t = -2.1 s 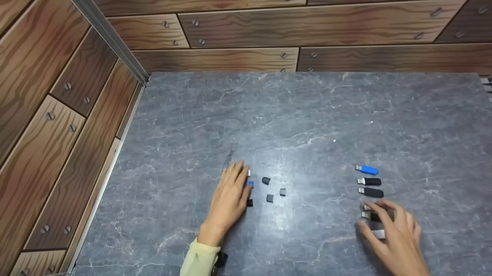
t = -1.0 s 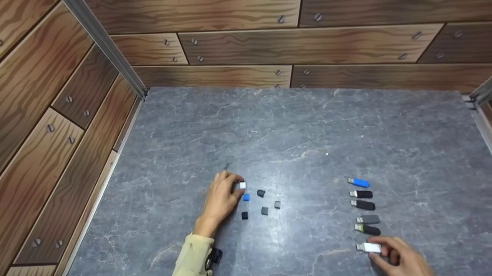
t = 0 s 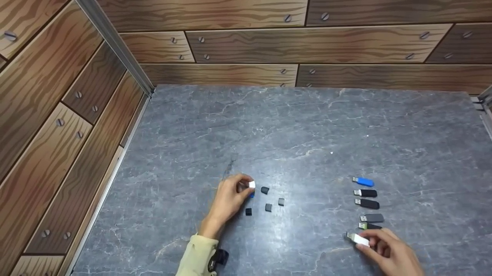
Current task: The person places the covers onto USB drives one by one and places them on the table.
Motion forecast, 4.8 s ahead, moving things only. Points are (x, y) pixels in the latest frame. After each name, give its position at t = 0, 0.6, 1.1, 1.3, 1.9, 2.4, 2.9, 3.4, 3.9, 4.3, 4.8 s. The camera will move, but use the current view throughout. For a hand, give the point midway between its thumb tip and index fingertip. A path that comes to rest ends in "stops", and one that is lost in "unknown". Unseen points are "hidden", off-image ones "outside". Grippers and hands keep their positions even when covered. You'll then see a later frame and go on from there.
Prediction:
white USB drive: (358, 239) (345, 232) (332, 230) (326, 232) (317, 234) (315, 236) (314, 238) stops
white USB cap: (252, 184) (265, 196) (280, 214) (286, 221) (298, 232) (303, 234) (302, 236) stops
left hand: (261, 187) (273, 200) (288, 217) (293, 225) (305, 235) (309, 238) stops
right hand: (361, 240) (347, 233) (334, 230) (329, 234) (322, 236) (319, 239) (317, 240) stops

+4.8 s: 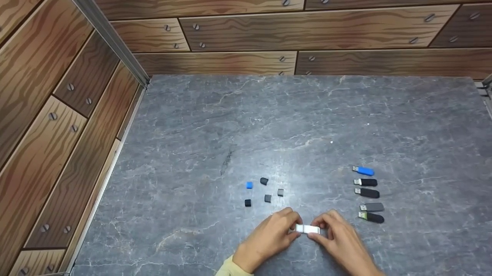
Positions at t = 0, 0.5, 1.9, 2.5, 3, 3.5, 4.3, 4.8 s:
black and green USB drive: (372, 217) (372, 217) (367, 216) (371, 217) (371, 217) (359, 216) (337, 215) (328, 215)
rounded black USB cap: (264, 181) (264, 181) (264, 181) (264, 181) (264, 182) (272, 183) (288, 198) (294, 206)
left hand: (306, 230) (306, 230) (275, 190) (270, 183) (272, 183) (279, 186) (295, 201) (300, 208)
right hand: (314, 232) (315, 227) (366, 219) (378, 219) (376, 220) (364, 218) (345, 219) (336, 219)

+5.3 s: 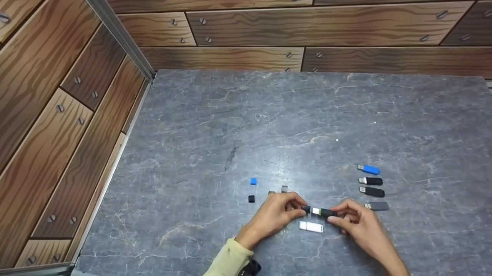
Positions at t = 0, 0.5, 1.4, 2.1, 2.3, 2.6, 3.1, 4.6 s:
black and green USB drive: (326, 212) (323, 213) (317, 211) stops
left hand: (312, 211) (315, 213) (313, 212) (308, 213) (307, 213) (307, 212) (294, 197) (292, 192)
right hand: (333, 215) (330, 216) (324, 214) (324, 216) (323, 216) (323, 216) (334, 212) (383, 209)

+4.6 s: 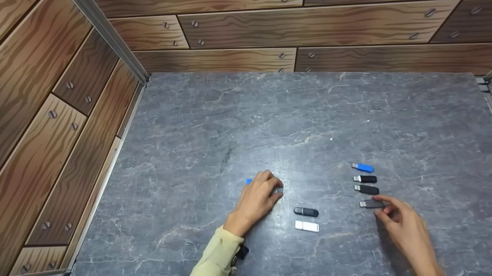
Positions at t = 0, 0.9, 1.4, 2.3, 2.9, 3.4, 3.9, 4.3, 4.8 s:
gray USB drive: (373, 204) (357, 201) (337, 199) (320, 200) (317, 201) (314, 200) (314, 200) stops
gray USB cap: (279, 190) (288, 190) (293, 193) (303, 198) stops
left hand: (288, 192) (296, 193) (301, 197) (308, 201) (310, 201) (310, 201) (310, 200) (308, 199) (305, 199)
right hand: (378, 206) (362, 203) (344, 202) (329, 202) (325, 202) (322, 202) stops

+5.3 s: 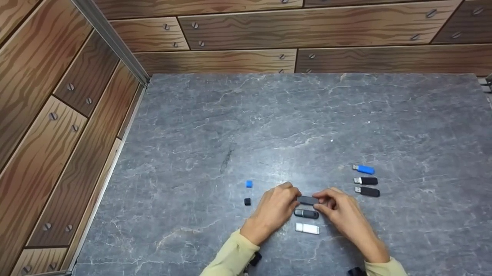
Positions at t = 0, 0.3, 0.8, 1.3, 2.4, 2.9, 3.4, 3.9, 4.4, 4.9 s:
black USB drive: (368, 192) (368, 192) (368, 192) (368, 192) (369, 191) (368, 193) (364, 193) (359, 192) (353, 193) (339, 196)
square dark USB cap: hidden hidden hidden hidden (267, 197) (268, 195) (267, 196) (270, 193) (278, 189) (286, 188)
left hand: (304, 201) (304, 201) (303, 201) (293, 190) (275, 187) (277, 194) (274, 199) (279, 197) (287, 193) (295, 191)
right hand: (319, 203) (318, 204) (318, 202) (328, 197) (371, 192) (372, 195) (369, 196) (365, 195) (357, 196) (344, 199)

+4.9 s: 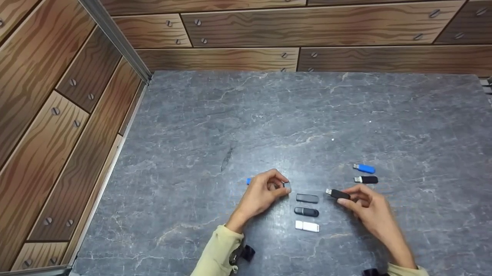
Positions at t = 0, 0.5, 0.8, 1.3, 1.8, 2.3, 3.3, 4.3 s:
black USB drive: (339, 195) (332, 195) (329, 195) (323, 198) (320, 199) (319, 198) (313, 190) (310, 185)
square dark USB cap: (287, 186) (295, 187) (300, 190) (307, 196) (309, 197) (308, 196) (303, 188) (300, 184)
left hand: (296, 189) (302, 190) (307, 193) (313, 198) (315, 200) (314, 199) (309, 191) (305, 186)
right hand: (344, 198) (337, 198) (334, 198) (329, 200) (325, 201) (324, 200) (321, 192) (320, 187)

